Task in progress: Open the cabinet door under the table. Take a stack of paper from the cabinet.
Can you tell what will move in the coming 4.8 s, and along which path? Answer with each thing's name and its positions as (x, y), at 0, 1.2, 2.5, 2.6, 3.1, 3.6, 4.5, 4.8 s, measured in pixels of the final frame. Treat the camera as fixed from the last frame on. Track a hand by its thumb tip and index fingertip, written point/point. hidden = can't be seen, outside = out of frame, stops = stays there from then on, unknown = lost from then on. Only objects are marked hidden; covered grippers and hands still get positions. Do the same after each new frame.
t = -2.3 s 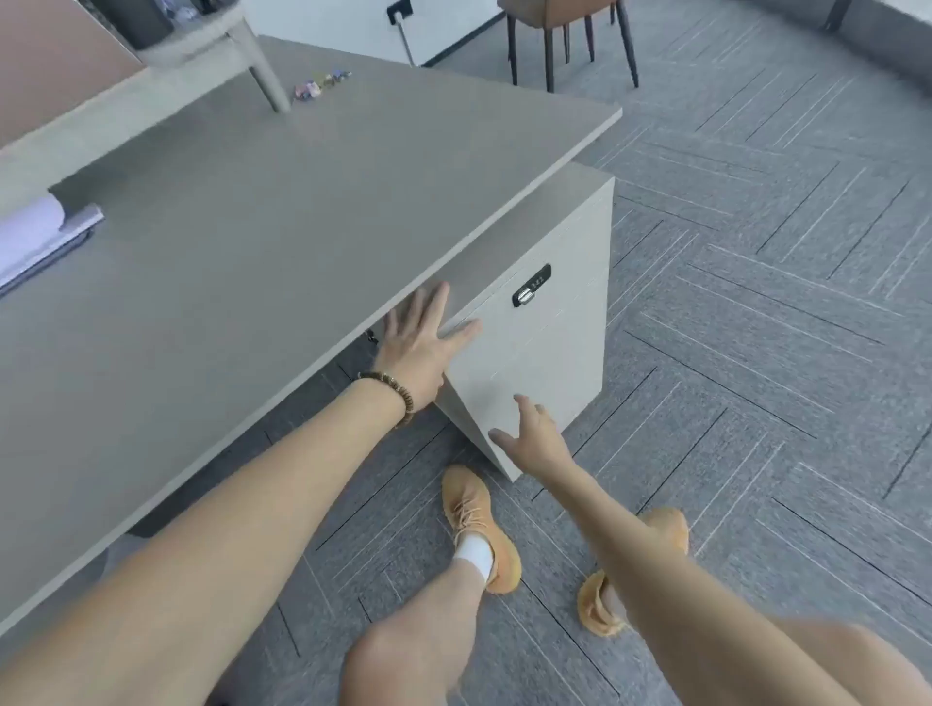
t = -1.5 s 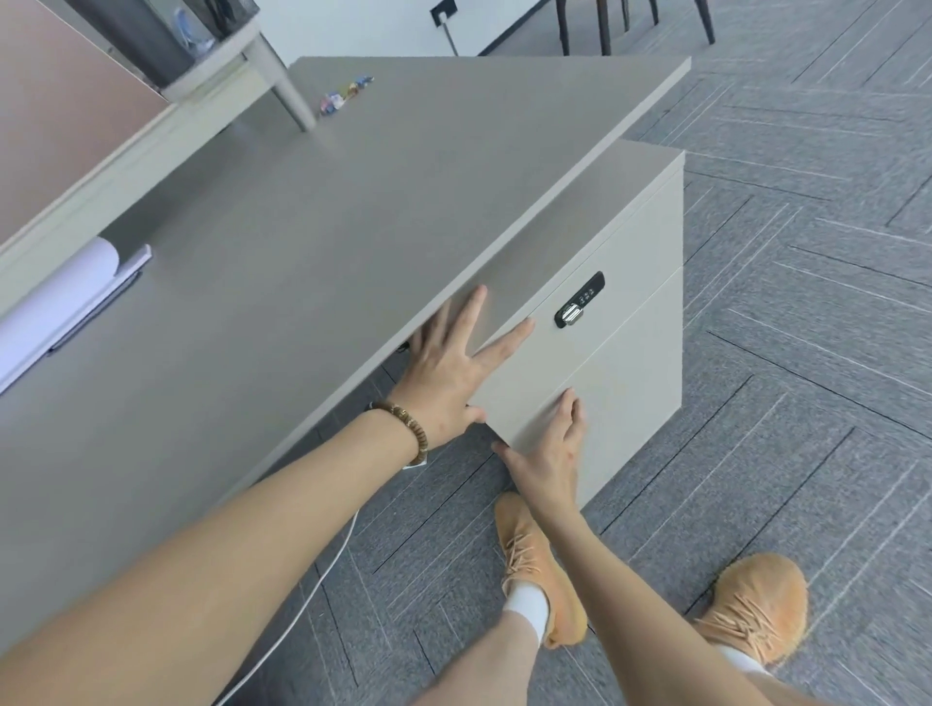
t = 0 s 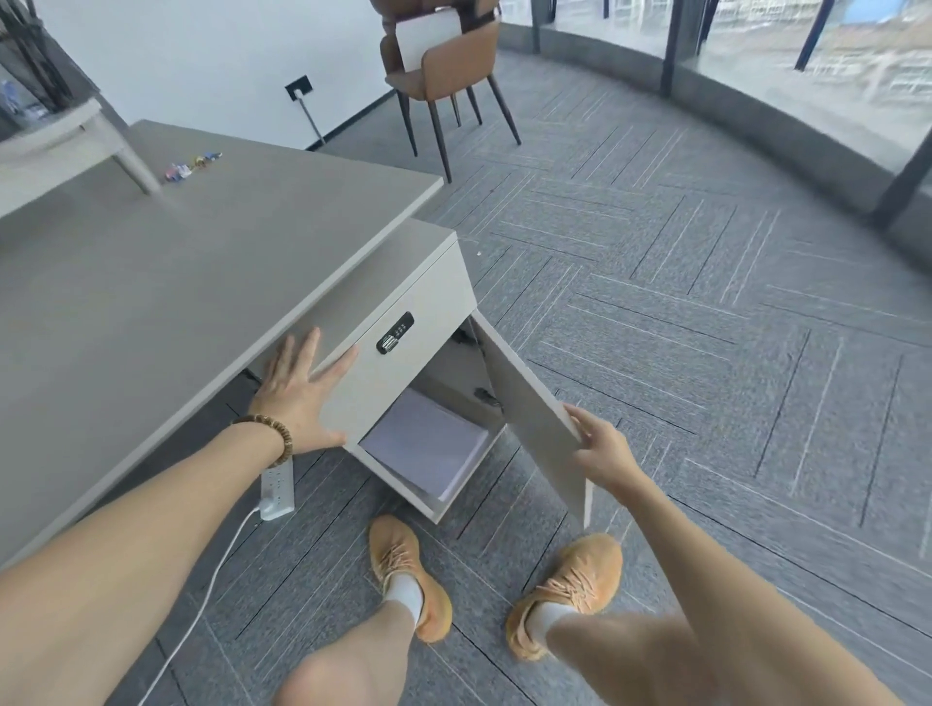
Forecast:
grey cabinet door: (533, 415) (559, 383) (593, 383) stops
stack of white paper: (425, 443) (425, 443) (425, 443) (425, 443) (429, 441) (443, 456) (468, 458) (481, 449)
left hand: (349, 439)/(352, 342) (355, 409)/(351, 344) (449, 466)/(426, 478) (450, 467)/(423, 480) (454, 468)/(419, 475) (461, 491)/(438, 511) (463, 482)/(458, 476) (466, 482)/(460, 471)
right hand: (575, 455)/(555, 408) (533, 394)/(571, 358) (474, 443)/(483, 431) (475, 440)/(483, 428) (468, 442)/(478, 425) (486, 452)/(497, 445) (522, 455)/(519, 449) (554, 463)/(548, 458)

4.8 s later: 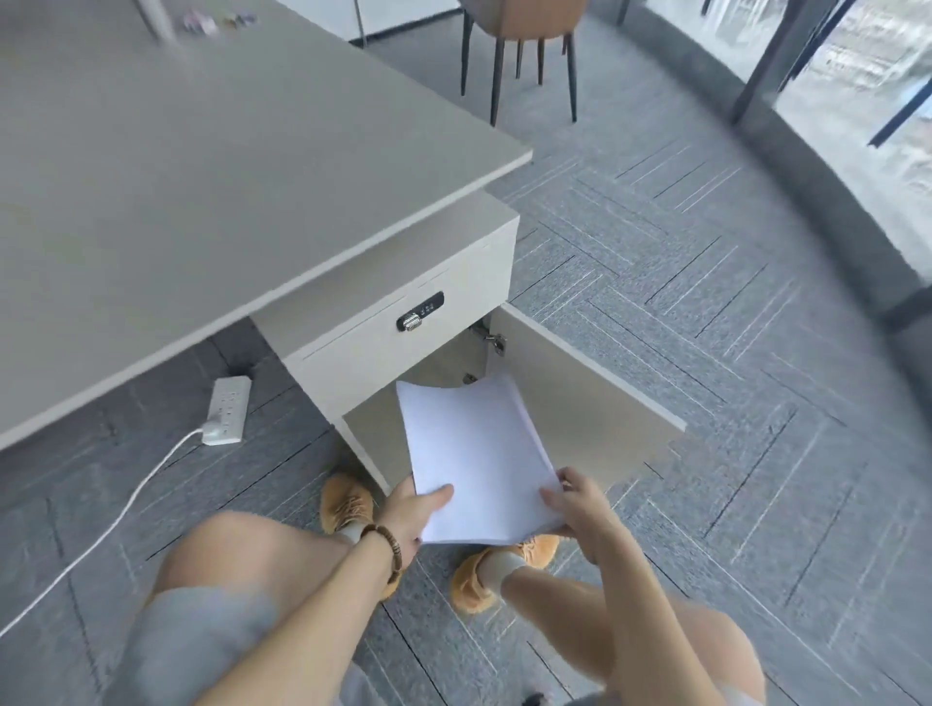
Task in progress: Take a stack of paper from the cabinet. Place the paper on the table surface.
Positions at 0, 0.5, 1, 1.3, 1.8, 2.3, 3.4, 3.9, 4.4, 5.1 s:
stack of white paper: (475, 459) (520, 486) (280, 328) (193, 164) (57, 18) (20, 44) (87, 66) (213, 147) (247, 110) (263, 99)
left hand: (452, 493)/(446, 476) (439, 568)/(456, 546) (68, 485)/(57, 385) (11, 267)/outside outside outside (5, 118)/outside (150, 133)/(120, 147) (188, 69)/(148, 97) (227, 84)/(162, 96)
right hand: (548, 497)/(543, 490) (662, 657)/(645, 613) (455, 601)/(423, 447) (245, 147)/(260, 121) (156, 75)/outside outside (162, 90)/(166, 87) (240, 86)/(258, 98) (280, 60)/(302, 72) (296, 55)/(333, 63)

